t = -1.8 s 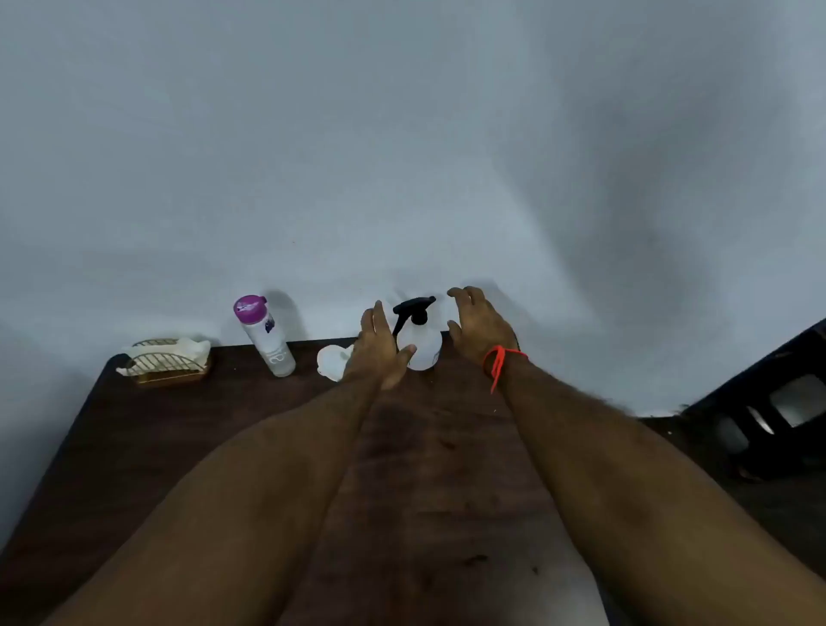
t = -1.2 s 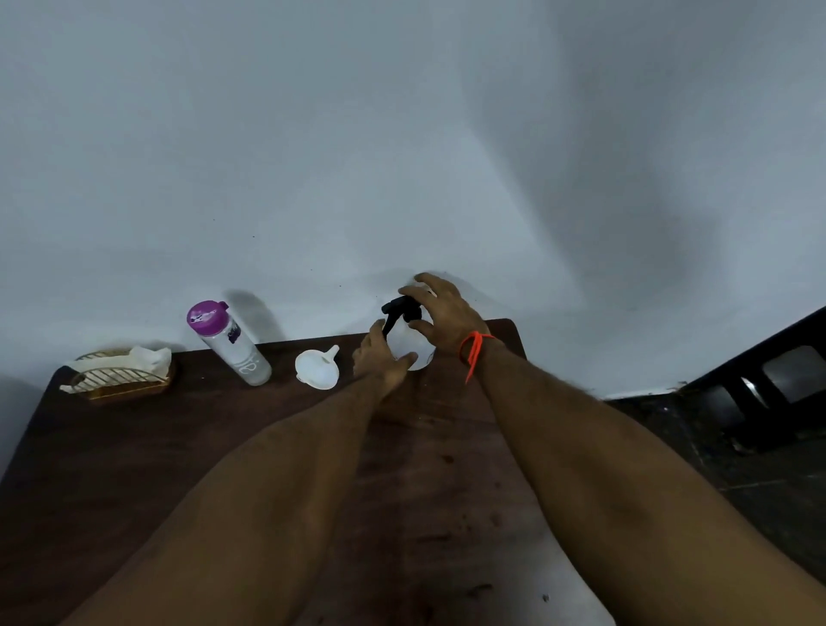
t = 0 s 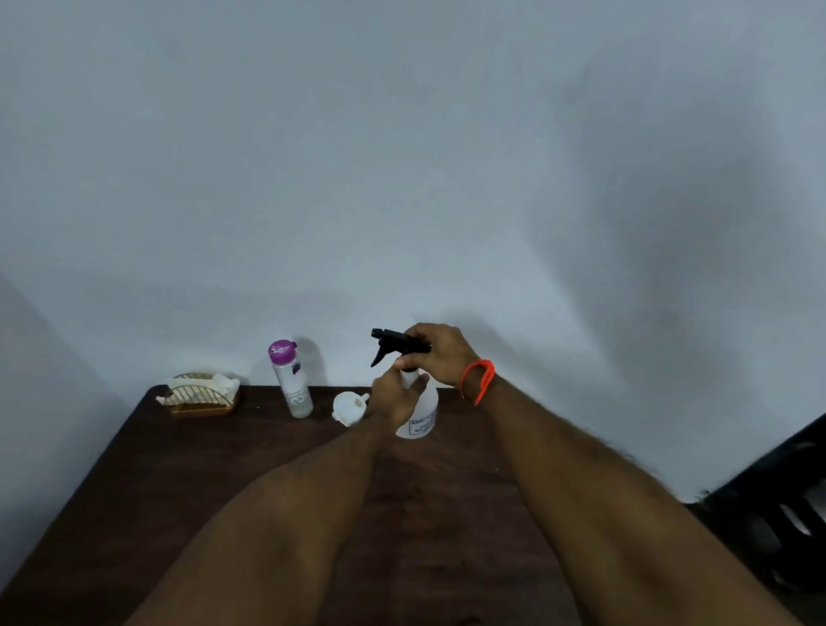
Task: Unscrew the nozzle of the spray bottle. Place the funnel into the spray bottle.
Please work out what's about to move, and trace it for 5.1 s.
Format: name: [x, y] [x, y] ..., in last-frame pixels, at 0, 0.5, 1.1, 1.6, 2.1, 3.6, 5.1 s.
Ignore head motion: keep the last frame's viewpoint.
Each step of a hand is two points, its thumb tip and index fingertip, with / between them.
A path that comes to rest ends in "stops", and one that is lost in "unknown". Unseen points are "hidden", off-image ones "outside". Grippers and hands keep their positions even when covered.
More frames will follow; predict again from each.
white spray bottle body: [419, 410] [401, 429] [335, 457] [331, 464] [334, 502] [355, 561] [350, 569]
black spray nozzle with tube: [401, 342] [380, 348] [304, 374] [307, 393] [318, 431] [498, 465] [465, 517]
left hand: [425, 373]/[411, 371] [416, 373]/[398, 357] [344, 395]/[329, 379] [334, 416]/[330, 410] [334, 454]/[332, 450] [363, 538]/[353, 523] [332, 586]/[299, 516]
right hand: [397, 364]/[403, 349] [377, 379]/[374, 339] [310, 404]/[309, 357] [298, 414]/[318, 364] [306, 461]/[319, 424] [472, 472]/[486, 481] [487, 515]/[484, 518]

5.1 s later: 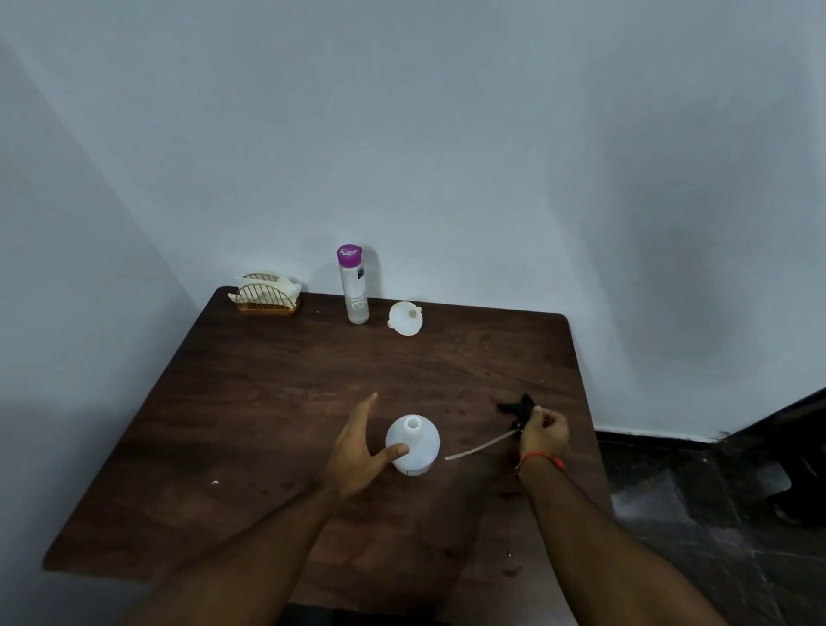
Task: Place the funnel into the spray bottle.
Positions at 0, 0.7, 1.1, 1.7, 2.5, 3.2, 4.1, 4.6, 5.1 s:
white plastic funnel: [405, 318] [405, 318] [405, 318] [405, 318] [404, 317] [419, 345] [424, 389] [416, 402] [407, 387]
left hand: [410, 446]/[375, 394] [351, 371]/[350, 358] [358, 352]/[352, 336] [374, 373]/[373, 352] [382, 365]/[383, 347] [370, 394]/[373, 371] [414, 431]/[406, 416] [417, 430]/[405, 416] [405, 411]/[394, 406]
right hand: [540, 410]/[536, 414] [462, 339]/[460, 345] [444, 332]/[443, 335] [422, 331]/[421, 327] [419, 315]/[419, 310] [432, 344]/[430, 340] [435, 387]/[429, 389] [430, 390]/[426, 391] [425, 383]/[419, 380]

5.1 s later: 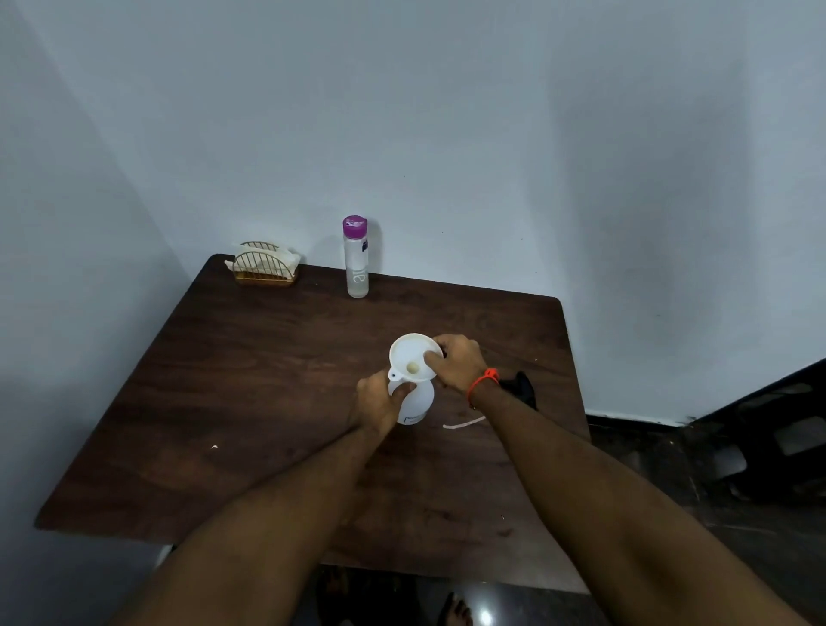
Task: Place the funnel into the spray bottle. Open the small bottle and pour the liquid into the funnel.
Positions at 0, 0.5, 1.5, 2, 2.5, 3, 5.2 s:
white spray bottle body: [414, 403] [411, 386] [404, 383] stops
white plastic funnel: [414, 358] [408, 340] stops
slim clear bottle with purple label: [356, 267] [356, 267] [356, 267] [356, 267] [356, 267] [356, 272] [332, 308]
purple bottle cap: [355, 226] [355, 226] [355, 226] [355, 226] [355, 226] [355, 238] [334, 241]
left hand: [411, 381]/[398, 376] [407, 360]/[391, 359] [383, 380]/[379, 357] [351, 353]/[359, 331] [342, 343]/[346, 326] [330, 322]/[336, 300] [356, 294]/[332, 273]
right hand: [432, 354]/[425, 351] [420, 327]/[420, 334] [476, 265]/[461, 290] [391, 261]/[396, 231] [356, 255]/[339, 211] [354, 251]/[349, 233] [334, 243]/[308, 245]

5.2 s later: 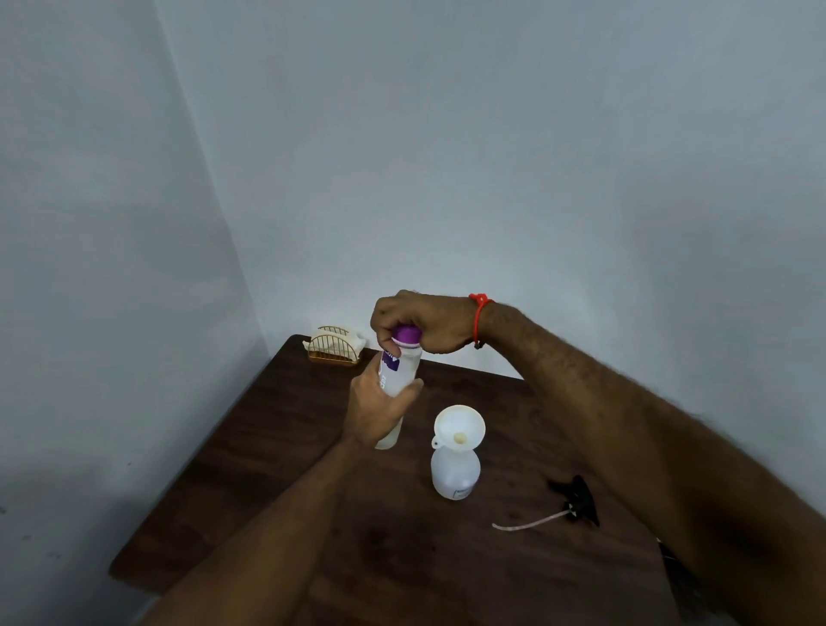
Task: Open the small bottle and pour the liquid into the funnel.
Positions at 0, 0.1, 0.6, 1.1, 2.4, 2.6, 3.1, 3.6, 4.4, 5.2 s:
slim clear bottle with purple label: [395, 391] [395, 389] [392, 385] [393, 386] [505, 360] [534, 382] [538, 451] [536, 472] [543, 470] [543, 469]
purple bottle cap: [407, 334] [408, 330] [400, 320] [405, 311] [532, 372] [561, 393] hidden hidden hidden hidden
left hand: [418, 380]/[399, 360] [421, 375]/[402, 357] [415, 375]/[392, 355] [414, 377]/[391, 357] [453, 363]/[444, 333] [411, 418]/[394, 384] [479, 459]/[442, 402] [478, 448]/[461, 409] stops
right hand: [406, 336]/[385, 337] [395, 334]/[381, 339] [390, 332]/[380, 312] [395, 321]/[391, 316] [492, 377]/[506, 327] [518, 394]/[533, 350] [523, 460]/[528, 410] [520, 478]/[517, 432] [522, 475]/[512, 437] [521, 476]/[509, 440]

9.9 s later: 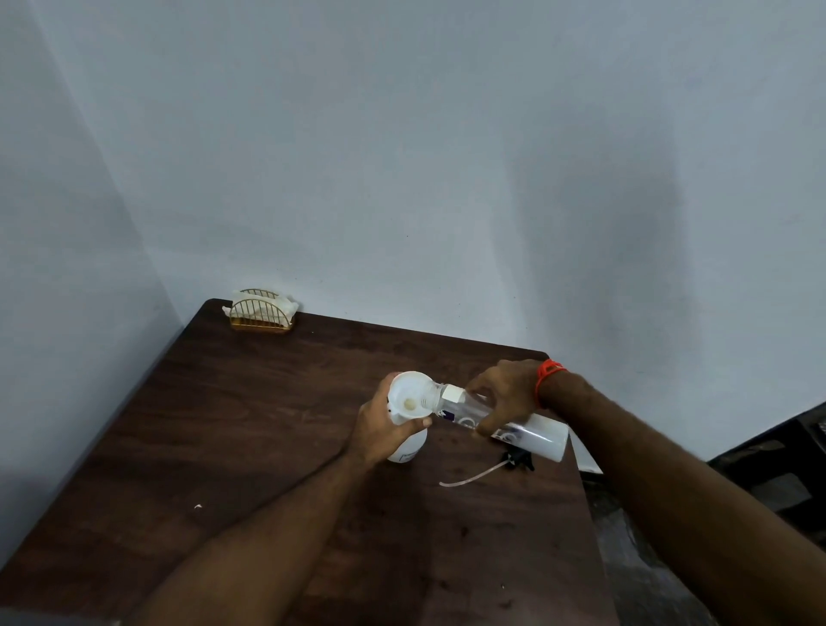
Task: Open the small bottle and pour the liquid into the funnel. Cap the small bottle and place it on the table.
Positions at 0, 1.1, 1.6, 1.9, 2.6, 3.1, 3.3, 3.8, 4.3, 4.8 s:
slim clear bottle with purple label: [497, 419] [487, 395] [487, 394] [487, 394] [487, 392] [472, 363] [456, 345] [418, 310] [397, 304] [392, 310]
purple bottle cap: hidden hidden hidden hidden hidden [494, 355] [480, 345] [464, 288] [419, 245] [412, 249]
left hand: [429, 420]/[410, 377] [428, 418]/[411, 380] [437, 411]/[415, 384] [430, 411]/[403, 371] [426, 427]/[369, 359] [443, 369]/[427, 359] [462, 332]/[444, 321] [432, 306]/[403, 279] [416, 297]/[385, 266] [414, 297]/[388, 268]
right hand: [473, 432]/[476, 408] [460, 416]/[473, 391] unknown

